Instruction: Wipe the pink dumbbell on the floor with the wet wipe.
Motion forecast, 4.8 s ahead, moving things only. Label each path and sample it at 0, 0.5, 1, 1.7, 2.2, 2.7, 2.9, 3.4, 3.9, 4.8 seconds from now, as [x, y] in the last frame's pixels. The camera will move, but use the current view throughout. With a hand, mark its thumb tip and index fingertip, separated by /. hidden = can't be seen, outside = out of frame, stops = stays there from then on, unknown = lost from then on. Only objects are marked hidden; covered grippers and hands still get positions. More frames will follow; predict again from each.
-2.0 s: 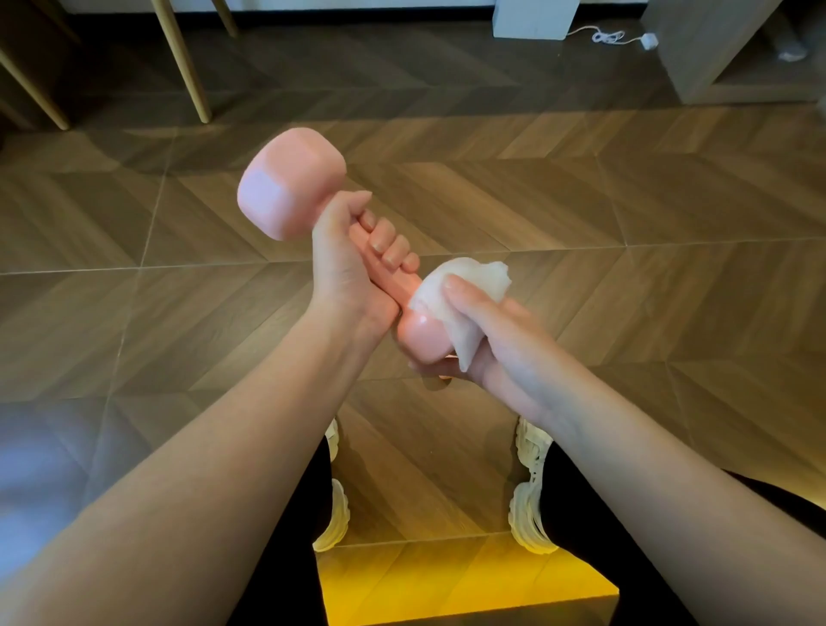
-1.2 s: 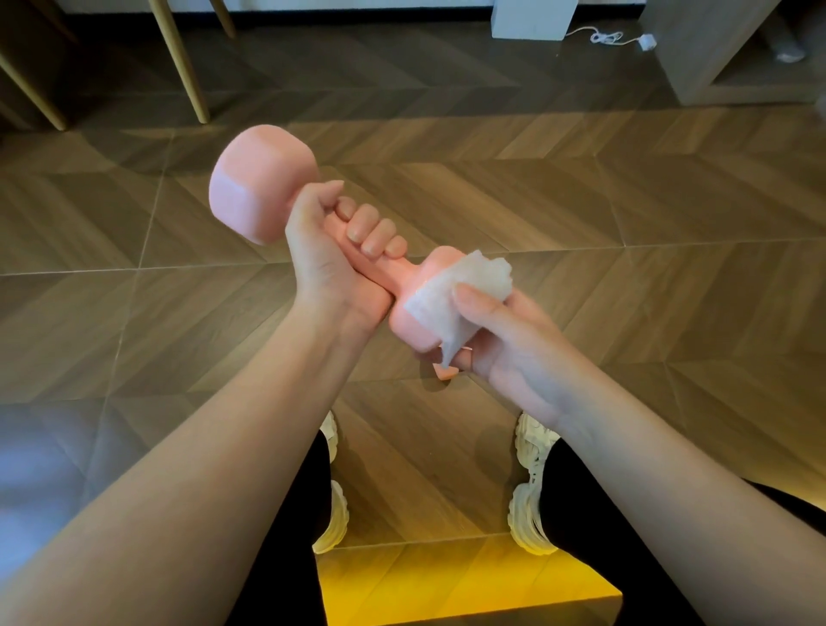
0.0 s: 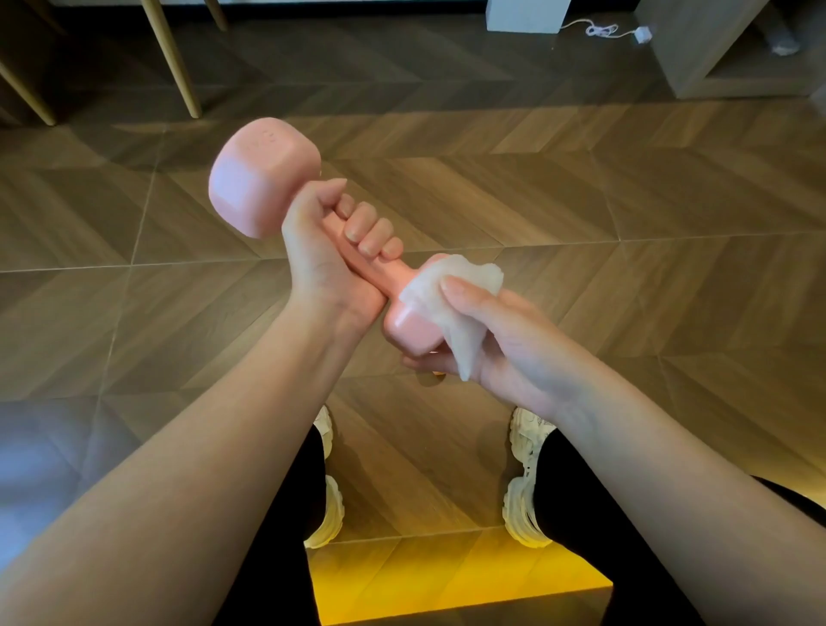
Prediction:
pink dumbbell: [352, 248] [348, 250] [366, 257] [358, 255] [355, 257] [352, 254] [361, 257] [353, 259] [361, 257] [360, 265]
white wet wipe: [454, 302] [461, 309] [447, 305] [459, 301] [462, 302] [455, 301] [441, 307] [442, 305] [444, 304] [433, 320]
right hand: [435, 288]/[409, 283] [442, 294]/[412, 286] [433, 292]/[427, 272] [442, 277]/[413, 279] [441, 289]/[416, 279] [436, 299]/[412, 273] [422, 315]/[429, 266] [423, 308]/[429, 271] [417, 295]/[416, 279] [398, 327]/[417, 272]

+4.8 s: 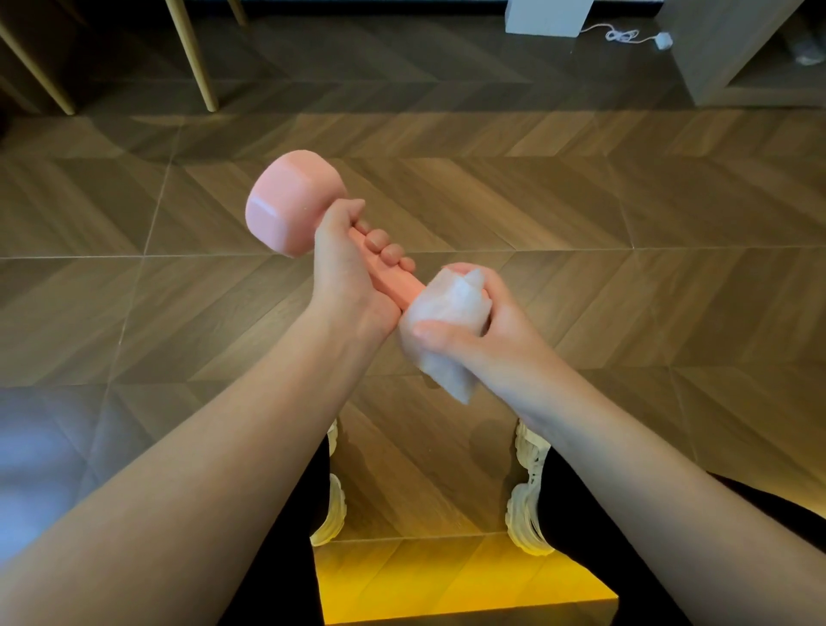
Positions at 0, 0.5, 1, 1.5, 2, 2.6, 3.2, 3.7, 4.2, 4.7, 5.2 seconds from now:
pink dumbbell: [377, 265] [371, 258] [380, 259] [382, 259] [382, 256] [363, 254] [370, 256] [385, 256] [378, 258] [369, 254] [375, 246]
white wet wipe: [449, 323] [465, 306] [485, 319] [485, 302] [499, 312] [478, 311] [471, 312] [478, 308] [463, 308] [459, 323] [484, 297]
left hand: [368, 204]/[361, 233] [365, 195]/[354, 225] [376, 194]/[364, 225] [379, 191]/[367, 224] [381, 189]/[369, 220] [359, 189]/[350, 221] [370, 197]/[357, 224] [389, 198]/[374, 225] [381, 199]/[366, 228] [366, 196]/[353, 223] [375, 184]/[367, 214]
right hand: [414, 329]/[434, 273] [445, 299]/[428, 288] [457, 289]/[425, 300] [448, 281]/[428, 302] [454, 307]/[431, 299] [439, 300]/[430, 293] [433, 299]/[433, 283] [441, 274]/[437, 284] [446, 302]/[437, 286] [442, 318]/[436, 271] [469, 276]/[434, 285]

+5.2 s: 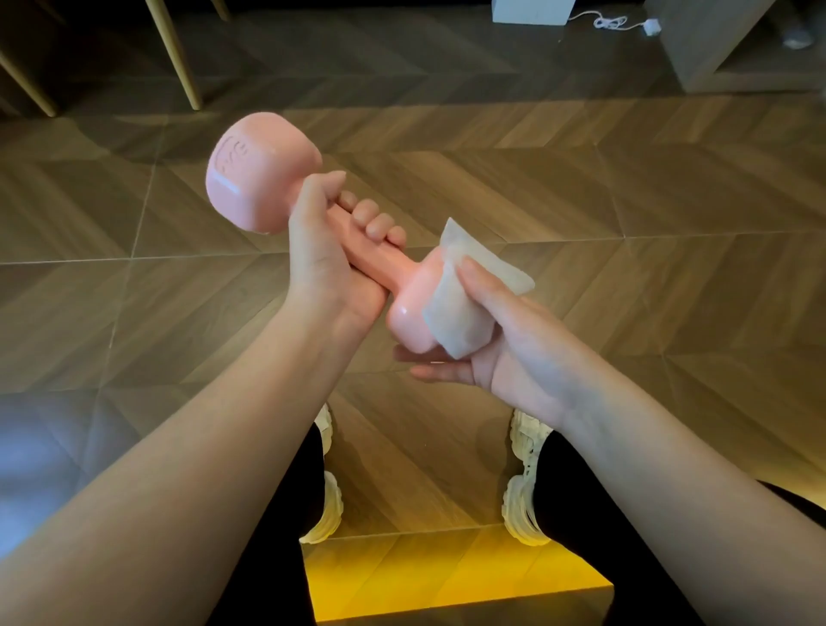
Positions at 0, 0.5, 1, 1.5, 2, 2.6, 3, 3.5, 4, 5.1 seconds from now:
pink dumbbell: [355, 241] [360, 258] [362, 248] [366, 256] [343, 249] [358, 256] [359, 257] [355, 253] [352, 252] [344, 252]
white wet wipe: [466, 290] [458, 307] [463, 283] [441, 301] [477, 278] [471, 287] [444, 299] [449, 298] [457, 291] [465, 306]
left hand: [352, 178]/[345, 209] [364, 200]/[348, 226] [365, 190]/[352, 216] [363, 190]/[358, 223] [330, 184]/[328, 219] [349, 191]/[341, 226] [353, 189]/[345, 226] [353, 191]/[342, 225] [349, 183]/[342, 215] [345, 191]/[331, 220]
right hand: [449, 269]/[417, 279] [456, 259]/[418, 282] [458, 271]/[418, 271] [417, 324]/[426, 275] [454, 266]/[425, 268] [427, 309]/[410, 286] [402, 314]/[412, 296] [412, 300]/[420, 285] [426, 298]/[412, 289] [453, 280]/[421, 271]

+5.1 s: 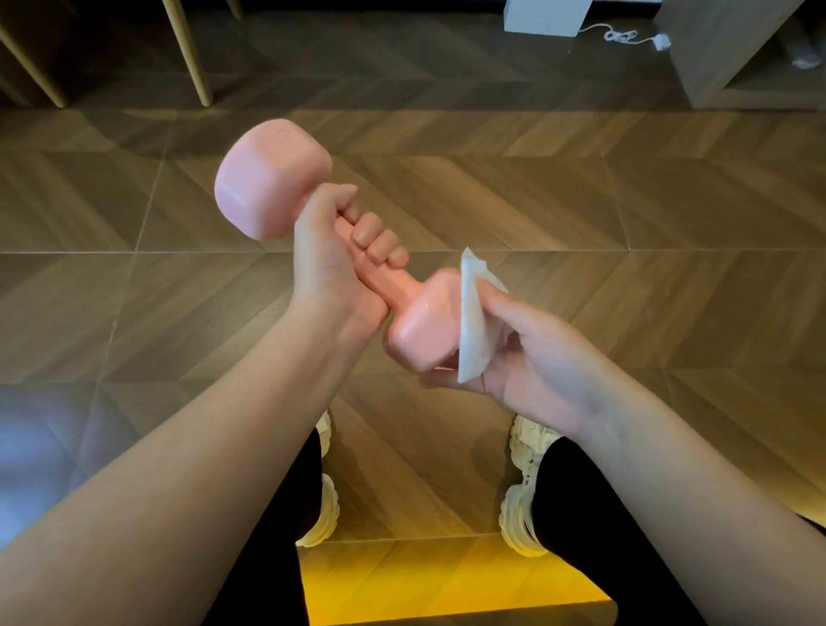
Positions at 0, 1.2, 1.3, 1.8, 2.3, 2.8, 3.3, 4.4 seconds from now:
pink dumbbell: [357, 256] [417, 276] [420, 274] [409, 271] [387, 267] [384, 268] [396, 271] [387, 268]
white wet wipe: [476, 314] [475, 354] [475, 352] [451, 350] [435, 344] [448, 344] [444, 337] [443, 336]
left hand: [360, 194]/[346, 223] [460, 237]/[431, 259] [458, 229]/[438, 253] [452, 217]/[434, 247] [421, 216]/[399, 237] [414, 207]/[391, 229] [430, 219]/[411, 238] [417, 227]/[400, 235]
right hand: [467, 287]/[432, 277] [429, 329]/[409, 352] [438, 325]/[418, 339] [432, 320]/[441, 322] [451, 390]/[427, 329] [441, 375]/[433, 331] [438, 386]/[425, 333] [430, 372]/[428, 317]

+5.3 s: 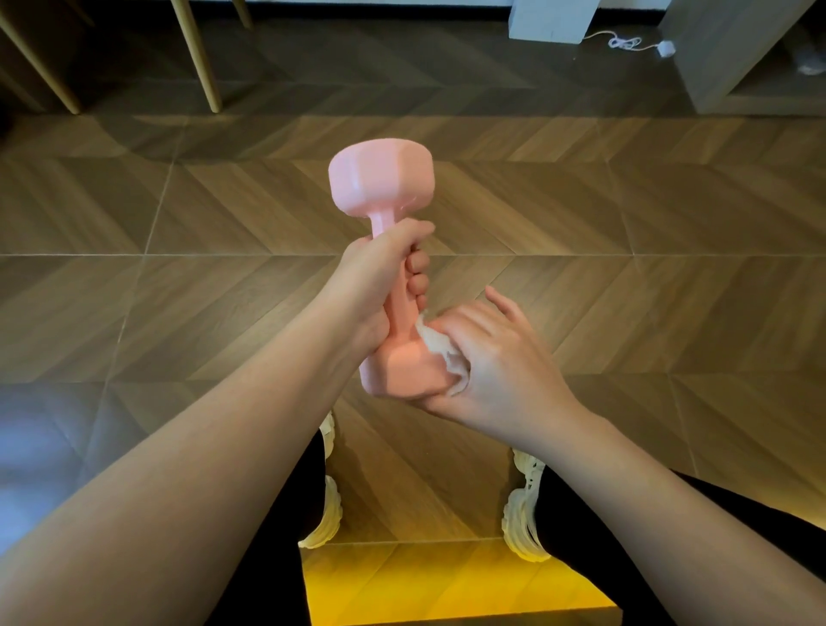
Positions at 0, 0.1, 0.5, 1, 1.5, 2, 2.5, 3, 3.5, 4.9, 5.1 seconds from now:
white wet wipe: [445, 351] [443, 337] [439, 344] [445, 342] [449, 333] [448, 354] [449, 348] [453, 344] [450, 346] [460, 347] [458, 339]
right hand: [408, 393]/[430, 338] [414, 392]/[422, 331] [418, 390]/[429, 339] [425, 385]/[438, 339] [435, 379]/[444, 335] [431, 372]/[441, 338] [407, 389]/[424, 338] [403, 380]/[423, 325] [412, 385]/[440, 342] [433, 371]/[455, 336] [419, 390]/[433, 338]

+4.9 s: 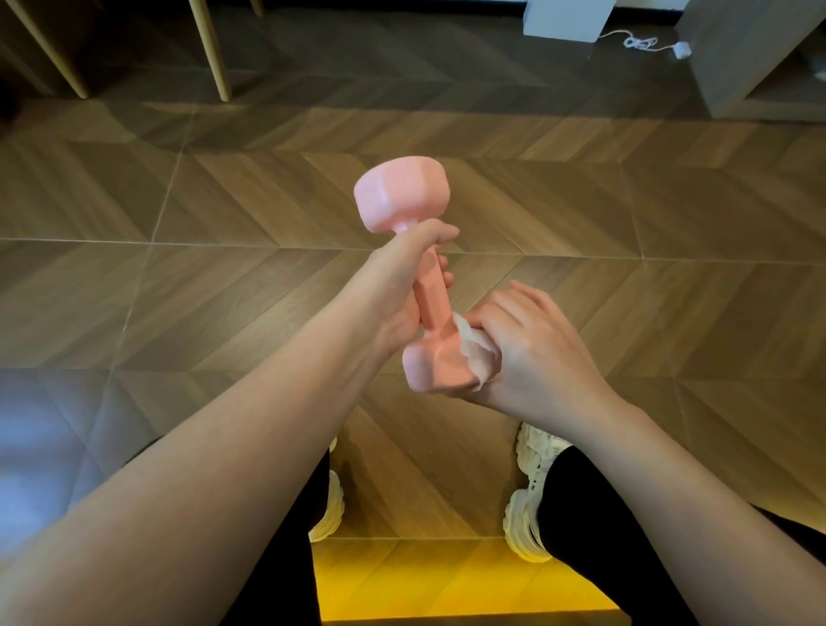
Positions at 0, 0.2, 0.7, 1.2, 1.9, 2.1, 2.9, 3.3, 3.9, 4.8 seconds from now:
pink dumbbell: [427, 279] [422, 276] [410, 288] [423, 302] [422, 315] [417, 308] [418, 316] [418, 314] [419, 315] [428, 301]
white wet wipe: [476, 347] [475, 339] [545, 265] [542, 260] [524, 240] [531, 255] [531, 248] [531, 249] [534, 246] [548, 247]
left hand: [457, 234]/[445, 249] [450, 218]/[435, 240] [462, 207]/[446, 251] [513, 275]/[482, 264] [514, 326]/[476, 294] [505, 309]/[469, 288] [512, 334]/[471, 302] [508, 311]/[467, 298] [512, 286]/[468, 300] [516, 281]/[483, 272]
right hand: [448, 370]/[471, 335] [434, 389]/[449, 337] [546, 274]/[531, 284] [561, 274]/[528, 241] [552, 266]/[510, 253] [557, 276]/[521, 247] [546, 262]/[516, 296] [552, 265]/[536, 317] [549, 264]/[525, 306] [568, 259]/[537, 304]

